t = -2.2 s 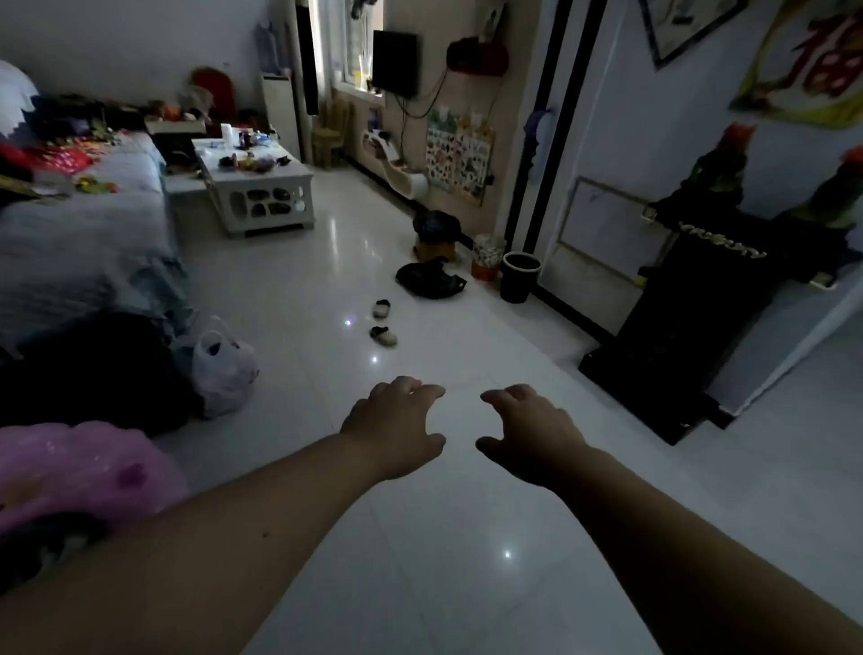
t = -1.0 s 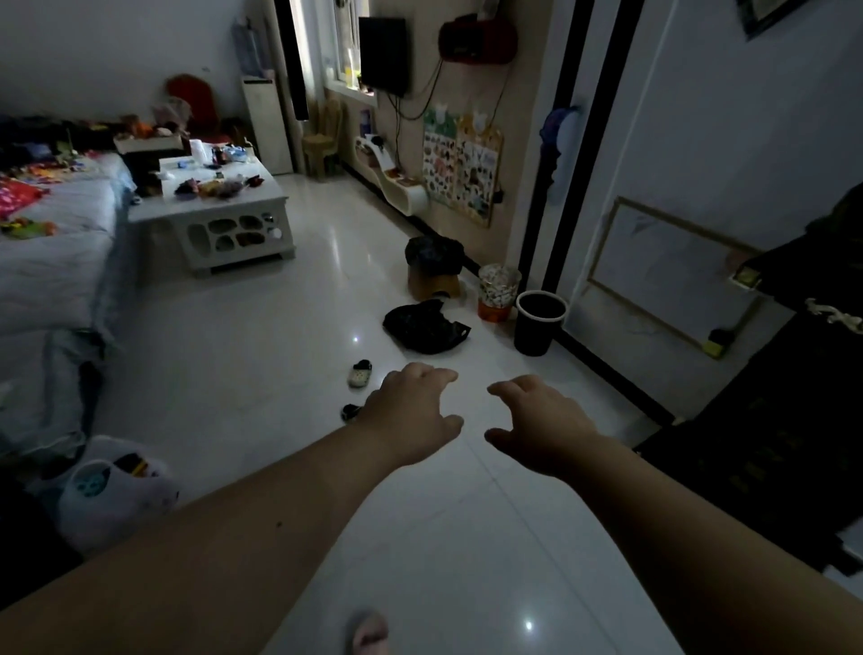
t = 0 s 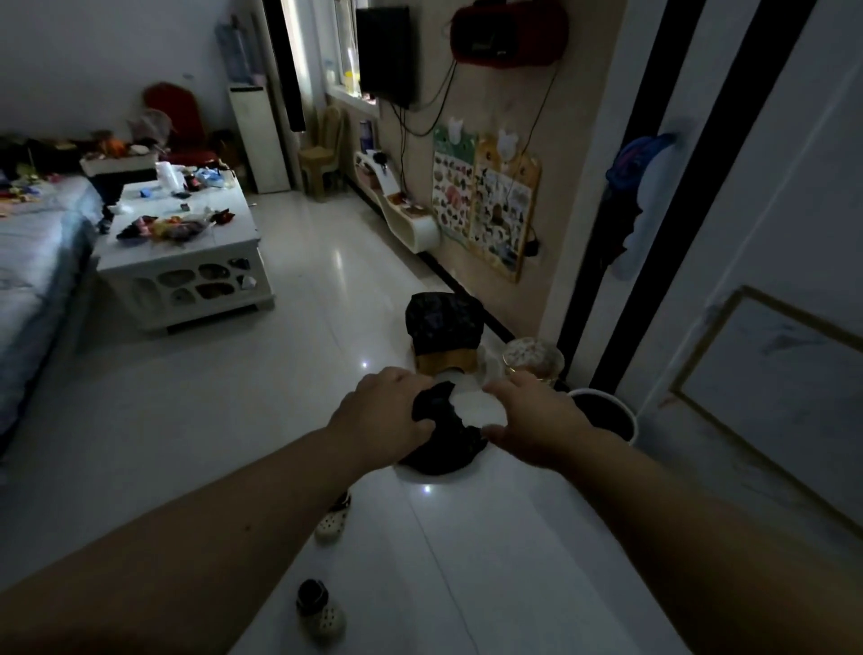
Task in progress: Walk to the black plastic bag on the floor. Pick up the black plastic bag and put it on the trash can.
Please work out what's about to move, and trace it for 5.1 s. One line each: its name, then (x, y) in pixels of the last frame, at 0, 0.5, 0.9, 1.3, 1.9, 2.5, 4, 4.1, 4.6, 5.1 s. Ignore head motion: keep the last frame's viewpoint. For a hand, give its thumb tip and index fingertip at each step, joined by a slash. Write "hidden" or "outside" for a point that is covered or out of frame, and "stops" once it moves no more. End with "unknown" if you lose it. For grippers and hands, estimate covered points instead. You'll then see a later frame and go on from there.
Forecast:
black plastic bag: (442, 439) (442, 439) (442, 439) (442, 439) (442, 439) (442, 439) (440, 347) (438, 336) (440, 301) (485, 294)
left hand: (433, 423)/(430, 376) (425, 295)/(423, 274) (396, 252)/(398, 239) (411, 260)/(413, 251) (442, 279)/(450, 276) (436, 321)/(447, 324) (439, 324)/(455, 323) (440, 310)/(447, 315) (462, 270)/(463, 276) (499, 266)/(500, 271)
right hand: (479, 427)/(481, 378) (456, 307)/(458, 287) (425, 268)/(433, 256) (437, 275)/(443, 266) (464, 294)/(476, 293) (442, 351)/(459, 360) (441, 355)/(434, 356) (440, 345)/(437, 347) (470, 309)/(470, 307) (525, 295)/(520, 294)

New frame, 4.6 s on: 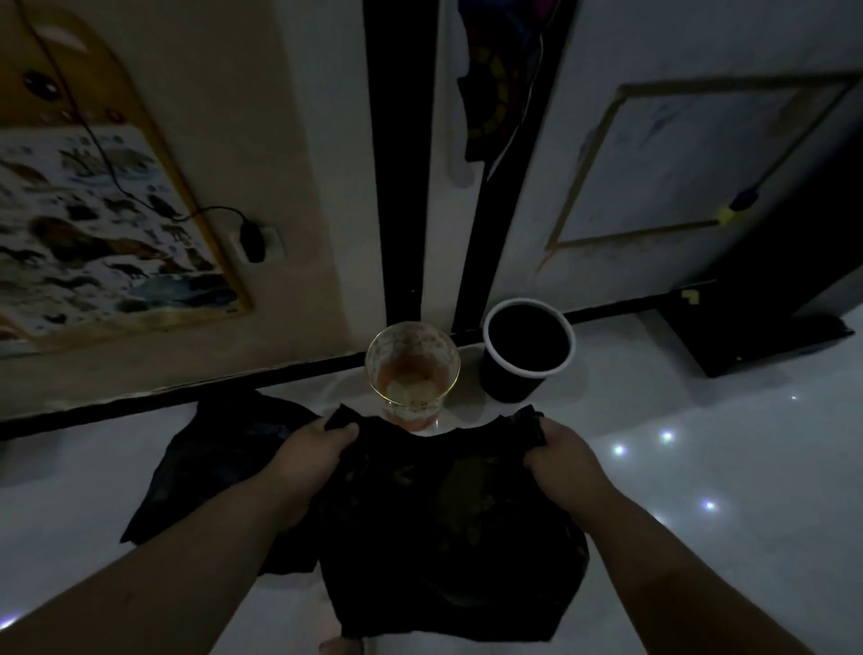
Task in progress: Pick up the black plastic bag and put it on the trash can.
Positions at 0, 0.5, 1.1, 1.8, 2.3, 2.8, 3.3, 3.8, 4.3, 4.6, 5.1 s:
black plastic bag: (452, 527) (426, 397) (419, 292) (432, 349) (420, 350) (394, 347) (409, 354) (412, 359) (417, 361) stops
left hand: (358, 424)/(369, 429) (357, 328)/(361, 334) (380, 283)/(381, 271) (387, 359)/(385, 346) (379, 362)/(373, 342) (376, 359)/(376, 333) (395, 347)/(395, 333) (383, 334)/(380, 342) (382, 347)/(366, 317) (370, 330)/(368, 339) (368, 340)/(365, 349)
right hand: (531, 457)/(513, 454) (464, 321)/(454, 329) (452, 269)/(443, 259) (467, 345)/(487, 323) (452, 348)/(449, 344) (405, 341)/(400, 342) (424, 354)/(431, 352) (435, 342)/(438, 343) (446, 344)/(446, 338) (445, 329)/(440, 330) (445, 334)/(446, 330)

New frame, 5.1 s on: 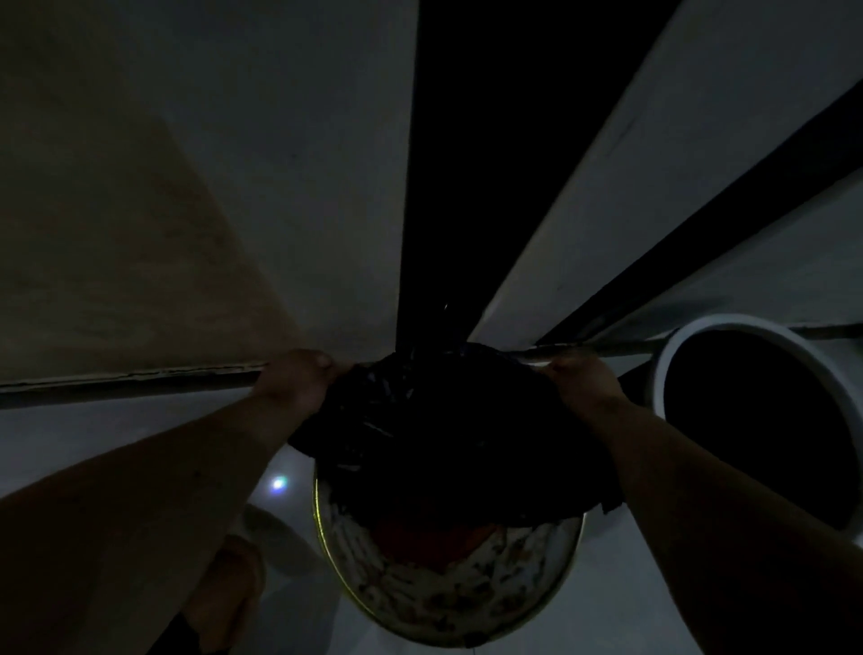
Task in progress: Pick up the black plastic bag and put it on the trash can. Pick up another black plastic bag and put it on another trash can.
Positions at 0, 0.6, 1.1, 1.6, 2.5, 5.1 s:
black plastic bag: (456, 439) (459, 449) (429, 494) (441, 474) (446, 490) (447, 467)
left hand: (346, 361)/(338, 374) (397, 517)/(415, 407) outside (282, 516)/(285, 477) (357, 456)/(278, 406) unknown
right hand: (533, 372)/(530, 354) (551, 534)/(537, 450) outside/(577, 654) (606, 569)/(598, 539) (553, 469)/(553, 431) outside

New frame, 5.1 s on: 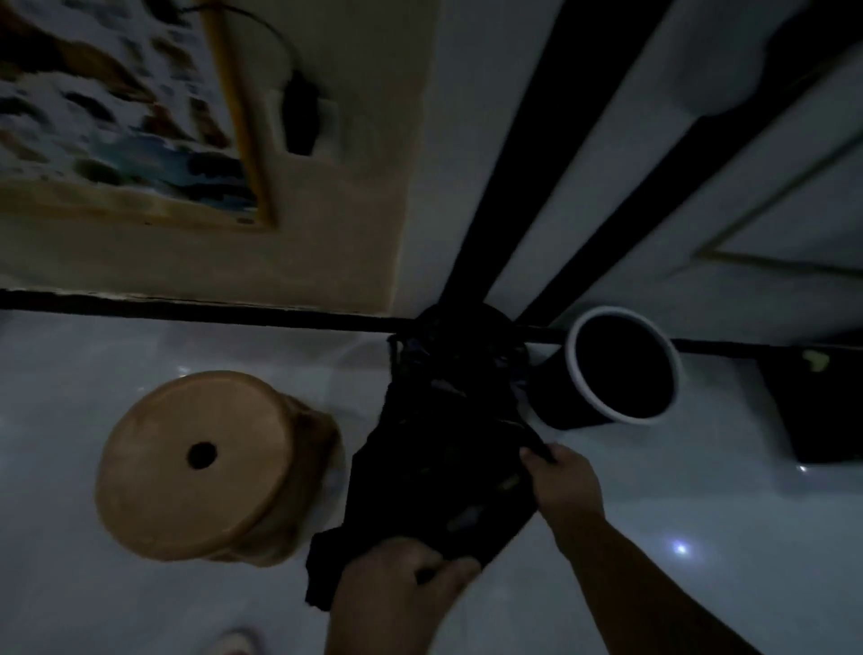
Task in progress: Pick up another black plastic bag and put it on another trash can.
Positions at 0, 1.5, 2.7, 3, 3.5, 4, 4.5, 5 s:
black plastic bag: (429, 486) (670, 413) (675, 361) (642, 353) (650, 375) (598, 361) (627, 361) (588, 382)
left hand: (480, 559)/(464, 591) (620, 339)/(622, 345) (681, 356)/(702, 349) (633, 339)/(608, 324) (644, 362)/(661, 361) (611, 343)/(621, 335) (638, 360)/(653, 312) (604, 388)/(593, 355)
right hand: (521, 448)/(522, 473) (809, 384)/(799, 384) (747, 364)/(747, 371) (707, 346)/(714, 340) (692, 376)/(696, 373) (625, 347)/(614, 331) (663, 357)/(665, 320) (616, 373)/(611, 354)

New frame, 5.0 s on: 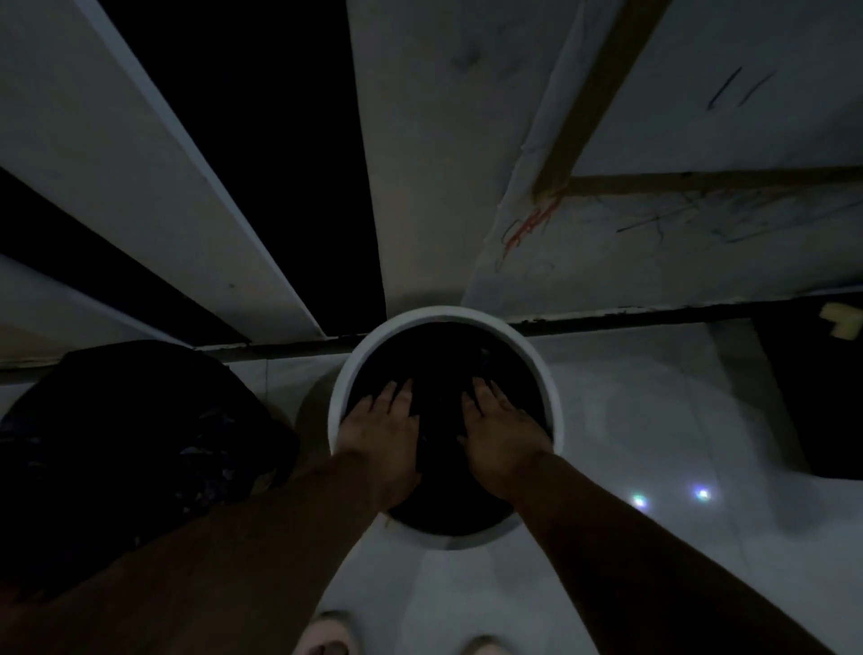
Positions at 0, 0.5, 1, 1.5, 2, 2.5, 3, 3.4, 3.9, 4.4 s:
black plastic bag: (442, 425) (441, 409) (426, 402) (446, 400) (444, 404) (449, 416) (440, 433) (443, 423) (441, 428) (427, 422)
left hand: (427, 462)/(422, 394) (316, 363)/(313, 337) (315, 341)/(314, 317) (345, 333)/(338, 348) (345, 345)/(351, 347) (377, 468)/(384, 445) (324, 569)/(340, 568) (351, 543)/(361, 497) (370, 441)/(337, 389) (314, 410)/(328, 406)
right hand: (455, 427)/(462, 384) (593, 385)/(587, 362) (519, 351)/(550, 289) (532, 308)/(527, 317) (551, 342)/(553, 343) (507, 475)/(497, 442) (578, 559)/(575, 545) (546, 507)/(543, 494) (496, 460)/(557, 399) (529, 405)/(509, 400)

